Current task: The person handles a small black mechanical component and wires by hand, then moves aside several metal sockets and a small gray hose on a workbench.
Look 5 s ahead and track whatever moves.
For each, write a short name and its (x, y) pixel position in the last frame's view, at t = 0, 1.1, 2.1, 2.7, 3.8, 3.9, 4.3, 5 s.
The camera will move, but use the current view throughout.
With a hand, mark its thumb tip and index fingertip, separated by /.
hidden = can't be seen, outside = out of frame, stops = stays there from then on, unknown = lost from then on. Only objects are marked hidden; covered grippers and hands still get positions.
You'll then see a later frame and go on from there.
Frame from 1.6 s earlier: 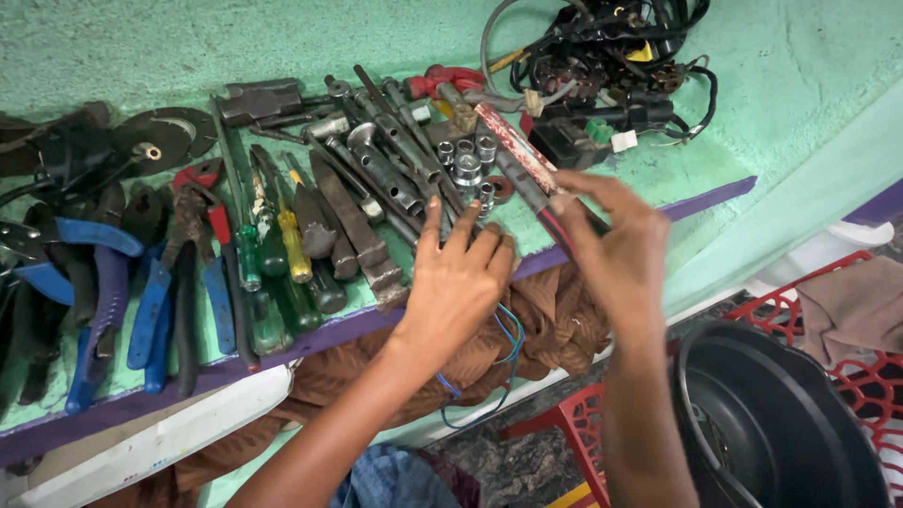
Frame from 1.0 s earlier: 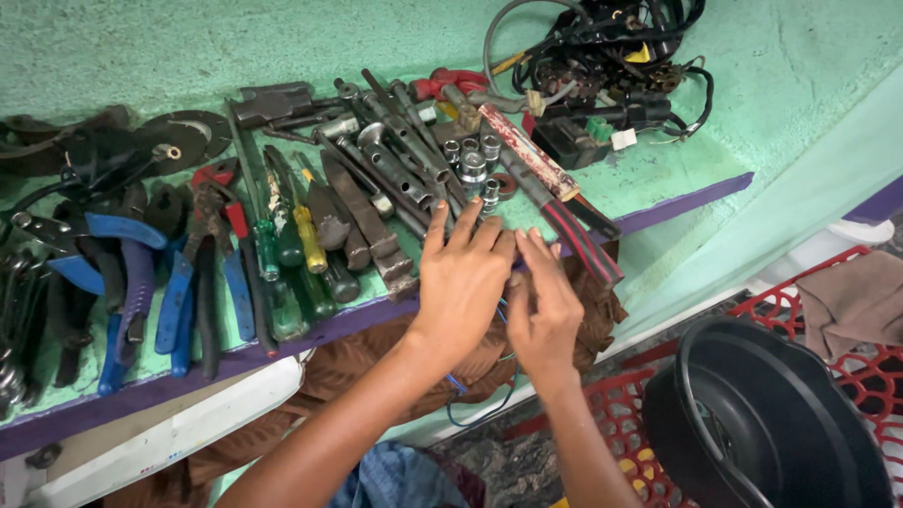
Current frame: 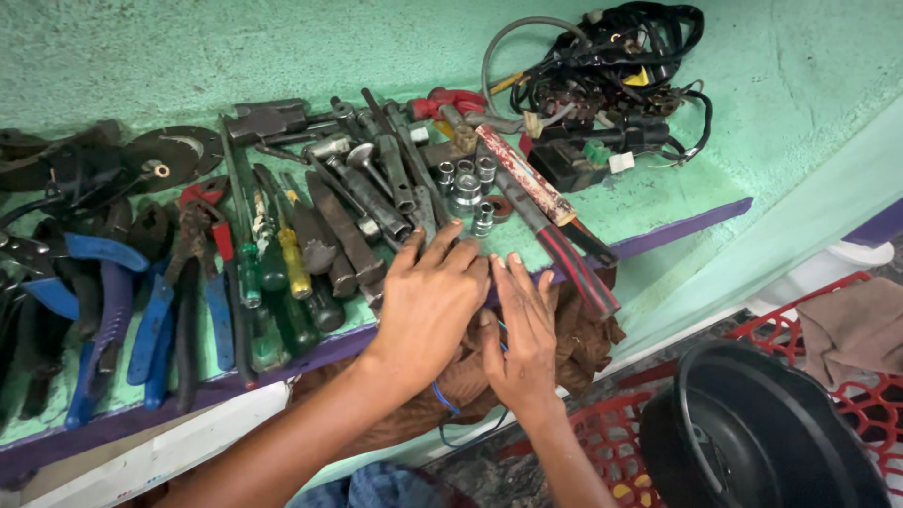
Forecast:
right hand: (492, 312)/(500, 262) (507, 280)/(488, 227) (490, 238)/(490, 174) (514, 261)/(521, 194) (506, 260)/(490, 229) (506, 263)/(487, 233) (504, 267)/(481, 234) (509, 274)/(491, 232)

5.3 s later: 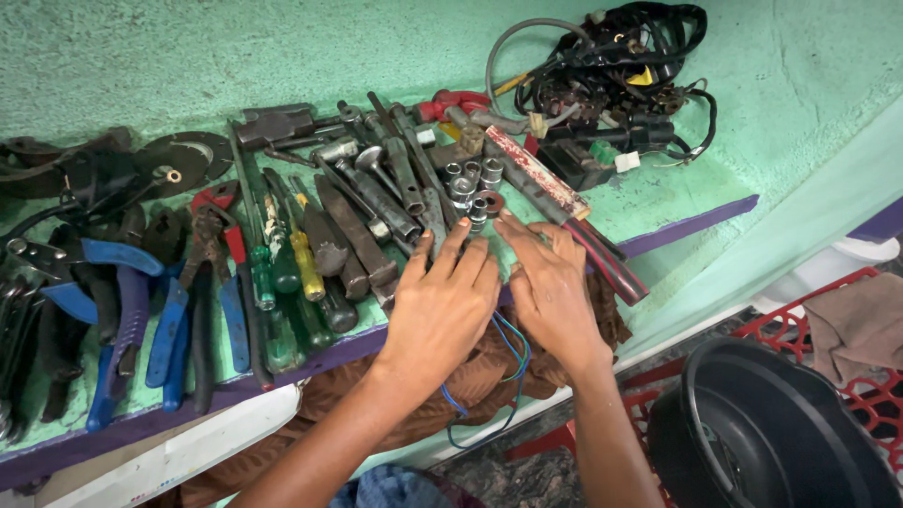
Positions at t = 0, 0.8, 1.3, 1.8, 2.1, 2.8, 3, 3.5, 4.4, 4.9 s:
small chrome socket: (477, 214) (477, 214) (477, 214) (477, 214) (477, 214) (477, 214) (477, 214) (487, 202) (482, 191) (482, 191)
right hand: (519, 271)/(499, 224) (515, 270)/(495, 223) (510, 261)/(491, 211) (512, 263)/(510, 212) (513, 250)/(509, 194) (507, 251)/(503, 201) (489, 227)/(499, 187) (487, 220)/(495, 184) (513, 231)/(494, 213) (505, 243)/(478, 225)

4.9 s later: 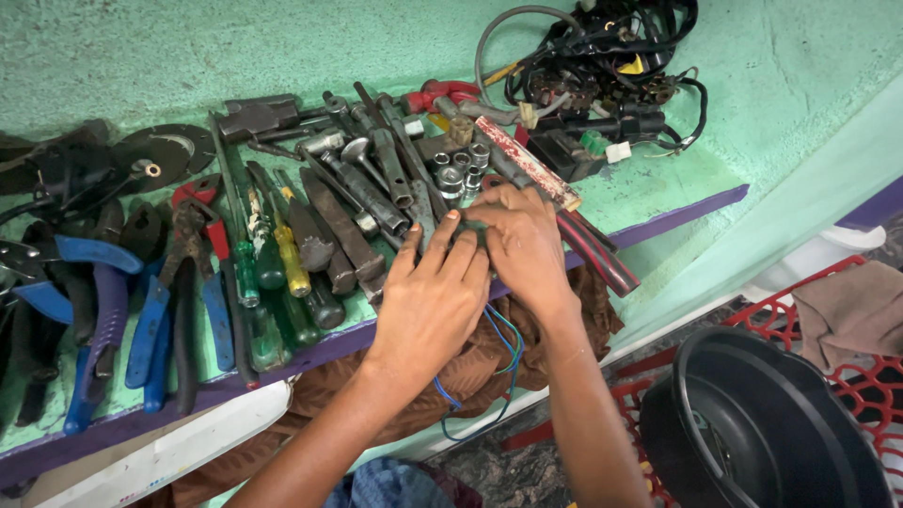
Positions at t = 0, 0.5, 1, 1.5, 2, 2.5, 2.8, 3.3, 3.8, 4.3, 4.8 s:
left hand: (480, 276)/(472, 250) (480, 272)/(471, 253) (480, 271)/(471, 256) (480, 273)/(471, 257) (479, 274)/(470, 257) (479, 274)/(470, 257) (531, 284)/(510, 266) (598, 187)/(588, 175) (588, 183)/(563, 149) (585, 195)/(541, 149) (585, 194)/(545, 150)
right hand: (495, 232)/(468, 215) (503, 223)/(481, 202) (501, 222)/(484, 203) (511, 222)/(505, 204) (511, 221)/(503, 202) (501, 227)/(499, 189) (572, 251)/(563, 227) (652, 162)/(639, 158) (640, 155)/(631, 154) (604, 142)/(610, 153) (595, 149)/(611, 158)

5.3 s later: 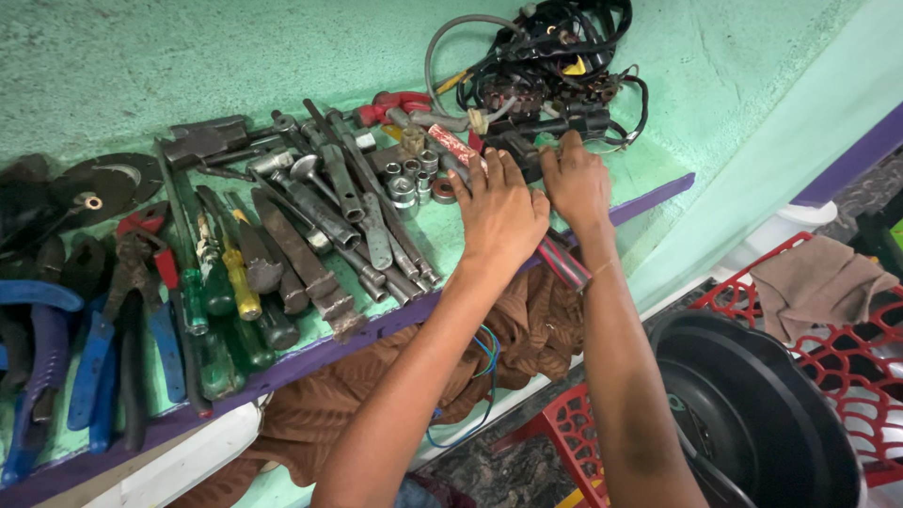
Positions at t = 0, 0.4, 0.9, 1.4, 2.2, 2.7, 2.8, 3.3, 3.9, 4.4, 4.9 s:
black box-shaped electrical component: (518, 155) (527, 160) (528, 161) (527, 163) (535, 161) (538, 165) (538, 166) (546, 177) (557, 168) stops
left hand: (534, 195)/(497, 154) (538, 194)/(503, 156) (539, 195)/(501, 154) (534, 194)/(502, 162) (530, 195)/(501, 162) (534, 199)/(503, 168) (537, 201)/(504, 168) (537, 193)/(520, 192) (555, 206)/(533, 167) (536, 190)/(523, 190) (526, 178)/(515, 177)
right hand: (545, 151)/(564, 154) (549, 149)/(565, 154) (554, 151)/(566, 159) (550, 149)/(565, 131) (521, 167)/(533, 144) (523, 174)/(533, 145) (525, 176)/(533, 147) (535, 187)/(543, 160) (552, 184)/(555, 150) (557, 176)/(563, 144) (474, 135)/(486, 108)

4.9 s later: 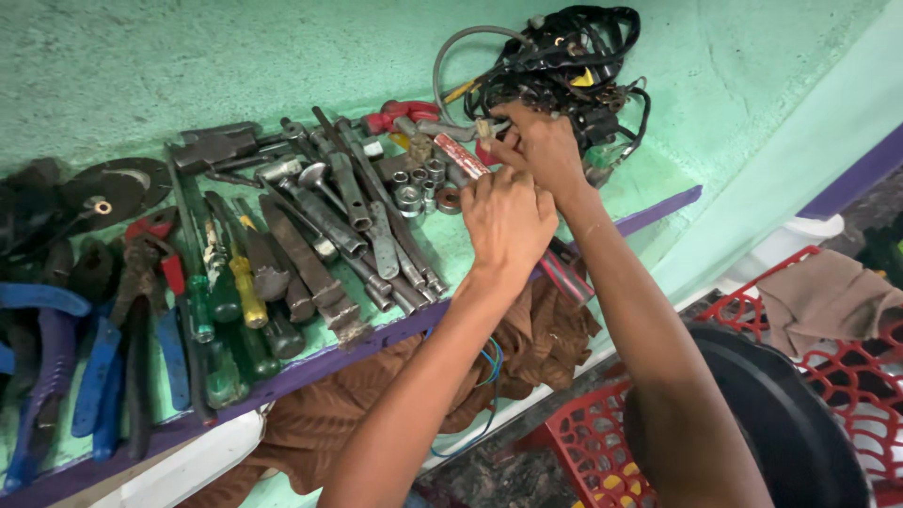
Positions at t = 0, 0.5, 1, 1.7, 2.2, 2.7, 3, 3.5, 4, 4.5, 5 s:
small red module with beige plug: (490, 144) (500, 136) (626, 116) (649, 169) (646, 167) stops
thin gray hose: (436, 83) (436, 83) (436, 83) (436, 83) (436, 83) (436, 83) (436, 83) (436, 83) (447, 86) (477, 121) (475, 116)
left hand: (537, 190)/(525, 188) (548, 189)/(537, 190) (558, 197)/(551, 196) (570, 197)/(558, 205) (568, 199)/(557, 207) (566, 196)/(557, 204) (561, 194)/(553, 202) (546, 181)/(539, 183) (546, 184)/(538, 181) (547, 185)/(540, 183) (549, 188)/(538, 192)
right hand: (484, 145)/(497, 118) (497, 140)/(506, 118) (634, 121)/(648, 96) (646, 171)/(669, 149) (632, 177)/(660, 160) (650, 190)/(678, 151) (634, 185)/(663, 142) (536, 142)/(541, 93) (526, 148)/(520, 117) (558, 138)/(557, 131) (557, 145)/(546, 151)

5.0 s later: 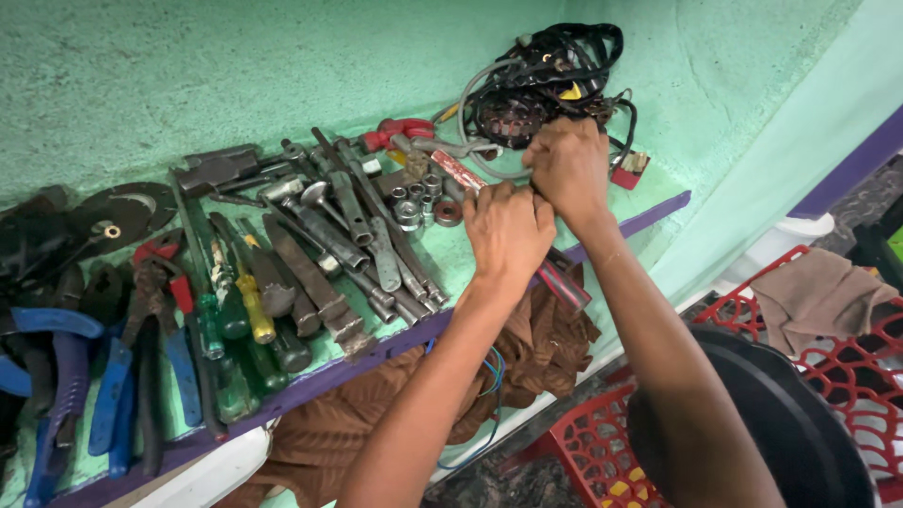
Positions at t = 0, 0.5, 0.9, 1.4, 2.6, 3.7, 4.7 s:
flat gray metal tool: (450, 147) (441, 150) (449, 121) (496, 108) (262, 295) (113, 373) (114, 361)
left hand: (537, 199)/(527, 203) (526, 193)/(518, 196) (531, 196)/(518, 192) (547, 204)/(540, 202) (296, 395)/(294, 382) (206, 445)/(201, 425) (215, 467)/(209, 447)
right hand: (544, 157)/(534, 163) (466, 161)/(453, 138) (480, 131)/(469, 124) (536, 125)/(529, 113) (283, 295)/(270, 272) (158, 402)/(132, 350) (175, 422)/(130, 389)

